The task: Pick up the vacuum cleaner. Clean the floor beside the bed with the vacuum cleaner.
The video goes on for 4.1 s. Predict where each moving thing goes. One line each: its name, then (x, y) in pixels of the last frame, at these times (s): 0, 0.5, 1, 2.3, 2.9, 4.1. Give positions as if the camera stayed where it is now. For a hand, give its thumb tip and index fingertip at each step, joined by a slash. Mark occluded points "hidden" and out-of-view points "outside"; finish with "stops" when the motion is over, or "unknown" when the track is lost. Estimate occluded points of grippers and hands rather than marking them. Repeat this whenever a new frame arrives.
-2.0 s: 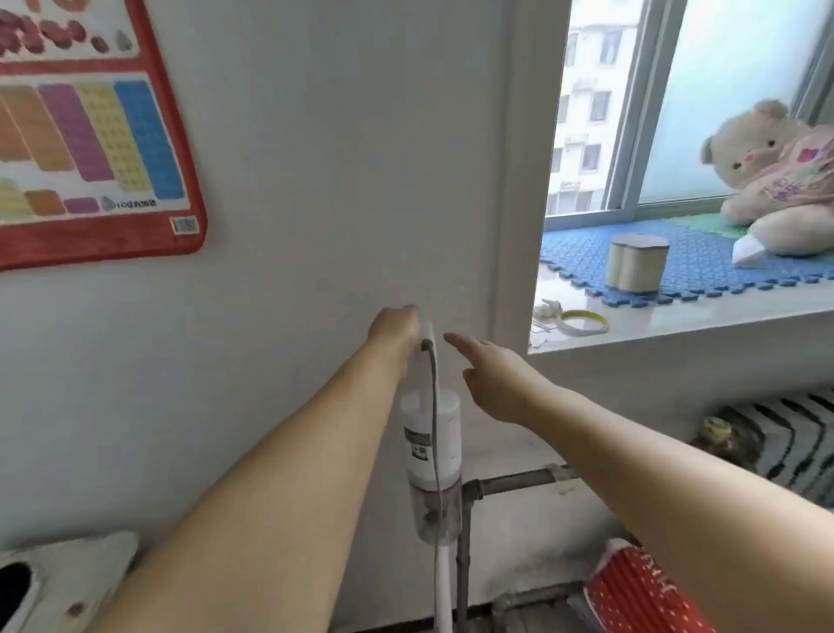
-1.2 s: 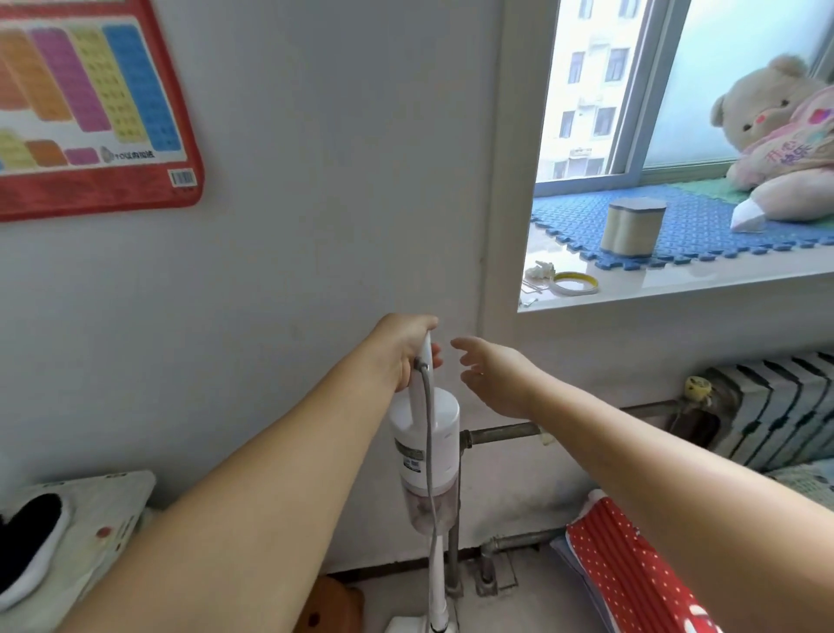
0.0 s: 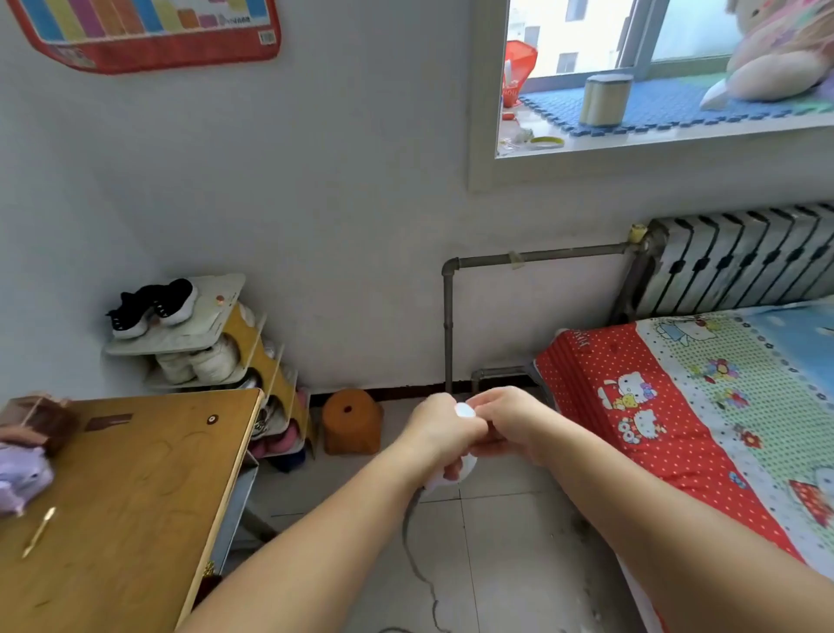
white stick vacuum cleaner: (459, 463) (404, 609) outside outside outside outside
left hand: (472, 428)/(468, 429) outside outside outside outside outside
right hand: (480, 424)/(455, 420) outside outside outside outside outside

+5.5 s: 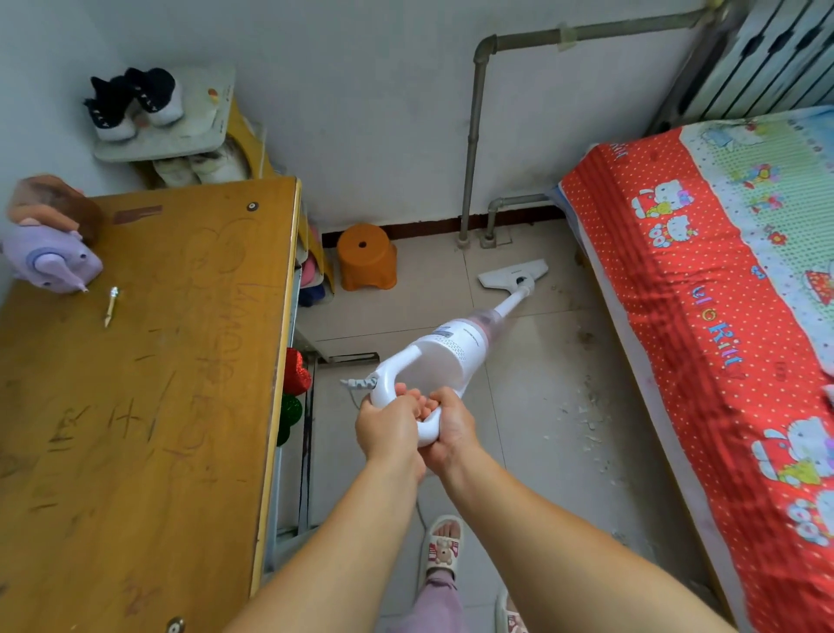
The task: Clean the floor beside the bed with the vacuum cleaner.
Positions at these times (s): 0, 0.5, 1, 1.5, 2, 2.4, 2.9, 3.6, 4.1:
white stick vacuum cleaner: (464, 341) (486, 322) (502, 310) (496, 315) (505, 296) (505, 297) (494, 310) (506, 317) (503, 341)
left hand: (414, 410)/(406, 392) (429, 389)/(428, 362) (437, 369)/(445, 337) (431, 380)/(435, 356) (458, 336)/(456, 320) (458, 319)/(449, 315) (440, 317)/(433, 317) (453, 327)/(436, 325) (441, 343)/(434, 339)
right hand: (421, 404)/(422, 402) (436, 384)/(427, 375) (432, 345)/(425, 348) (423, 364)/(420, 369) (436, 335)/(435, 342) (437, 326)/(437, 345) (420, 345)/(421, 355) (427, 344)/(427, 352) (420, 358)/(416, 368)

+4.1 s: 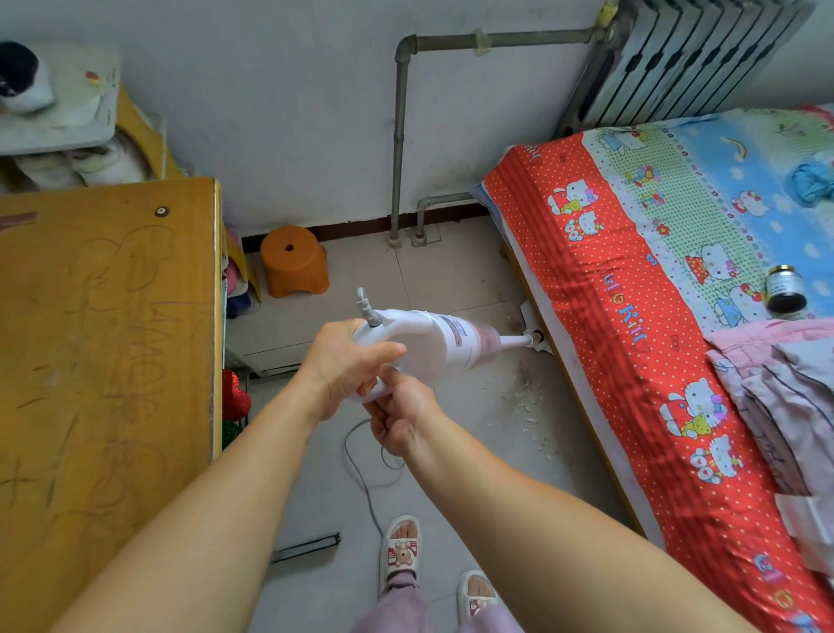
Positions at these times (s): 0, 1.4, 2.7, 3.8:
white stick vacuum cleaner: (457, 342) (559, 602) (532, 589) outside
left hand: (397, 350)/(390, 346) (482, 617)/(471, 609) (466, 589)/(454, 562) outside
right hand: (374, 367)/(371, 377) (437, 604)/(444, 629) (414, 577)/(405, 585) outside

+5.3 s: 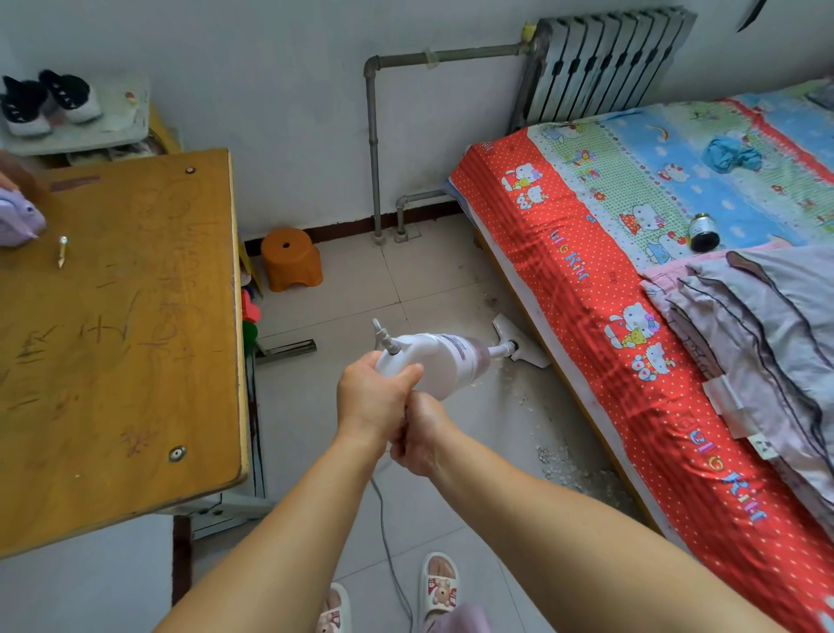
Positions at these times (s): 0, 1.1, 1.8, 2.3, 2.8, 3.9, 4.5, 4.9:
white stick vacuum cleaner: (463, 359) (352, 386) (388, 350) (435, 338) (448, 321) (399, 258) (388, 232) (387, 226)
left hand: (415, 366)/(409, 370) (301, 405)/(289, 414) (341, 362)/(332, 372) (392, 355)/(389, 360) (413, 335)/(402, 343) (350, 265)/(341, 273) (357, 246)/(346, 244) (369, 251)/(361, 249)
right hand: (394, 404)/(392, 404) (290, 437)/(286, 451) (337, 404)/(342, 413) (385, 390)/(387, 395) (408, 371)/(411, 373) (366, 303)/(367, 304) (360, 285)/(362, 278) (360, 281)/(364, 277)

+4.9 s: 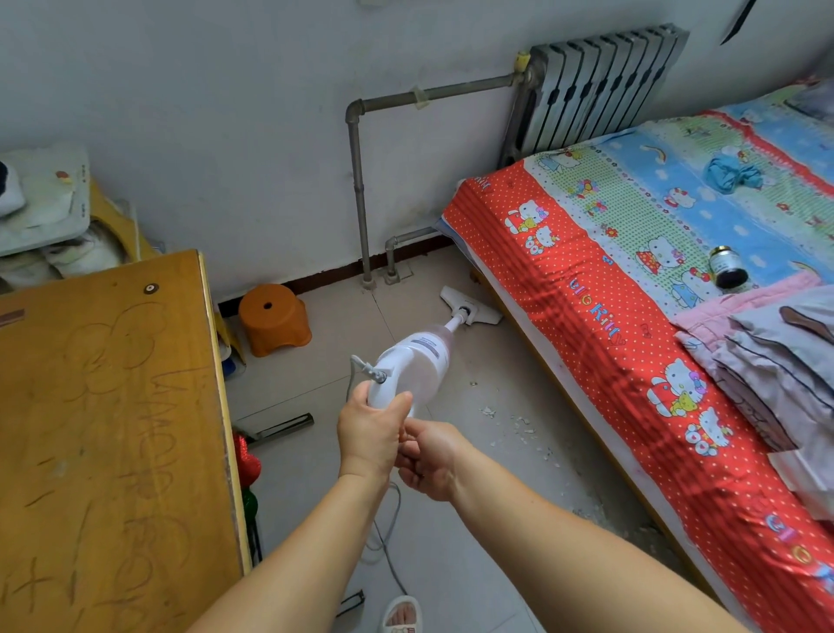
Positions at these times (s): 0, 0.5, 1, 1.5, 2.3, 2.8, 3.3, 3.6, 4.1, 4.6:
white stick vacuum cleaner: (424, 356) (429, 362) (439, 397) (468, 425) (491, 451) (530, 492) (568, 579) outside outside outside
left hand: (404, 392)/(395, 396) (408, 366)/(402, 387) (408, 443)/(400, 454) (449, 441)/(447, 486) (474, 467)/(463, 510) (512, 510)/(503, 549) (525, 577)/outside outside outside outside
right hand: (393, 428)/(405, 436) (447, 440)/(440, 446) (461, 466)/(454, 470) (462, 459)/(449, 445) (462, 542)/(450, 522) (502, 577)/(498, 568) outside outside outside outside

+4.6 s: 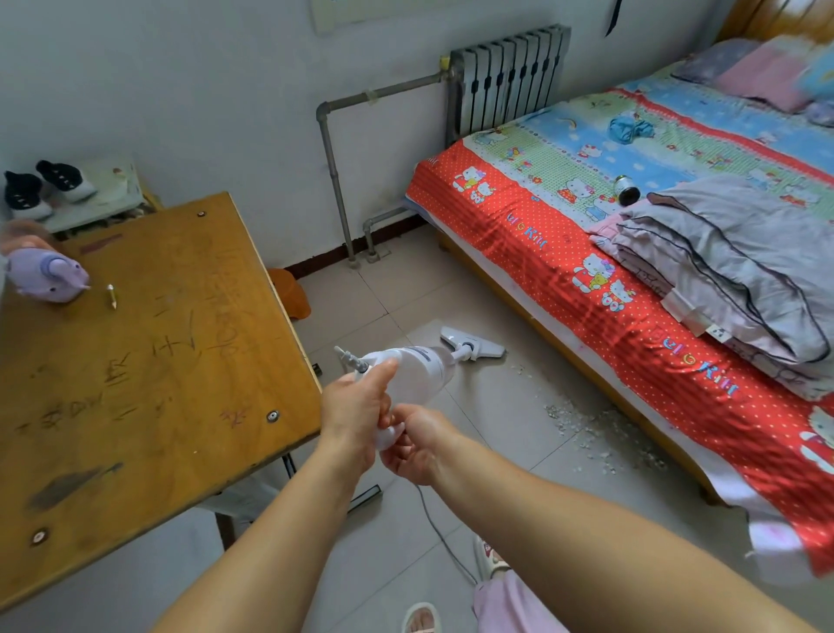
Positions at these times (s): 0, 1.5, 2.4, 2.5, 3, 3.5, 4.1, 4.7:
white stick vacuum cleaner: (425, 369) (413, 381) (513, 341) (521, 338) (536, 327) (538, 334) (539, 349) (526, 375)
left hand: (395, 359)/(387, 381) (383, 369)/(367, 393) (505, 378)/(484, 383) (512, 380)/(486, 380) (534, 378)/(491, 370) (513, 345)/(503, 355) (501, 333)/(495, 352) (483, 332)/(476, 363)
right hand: (389, 428)/(388, 423) (356, 427)/(357, 424) (468, 379)/(461, 377) (470, 380)/(467, 375) unknown

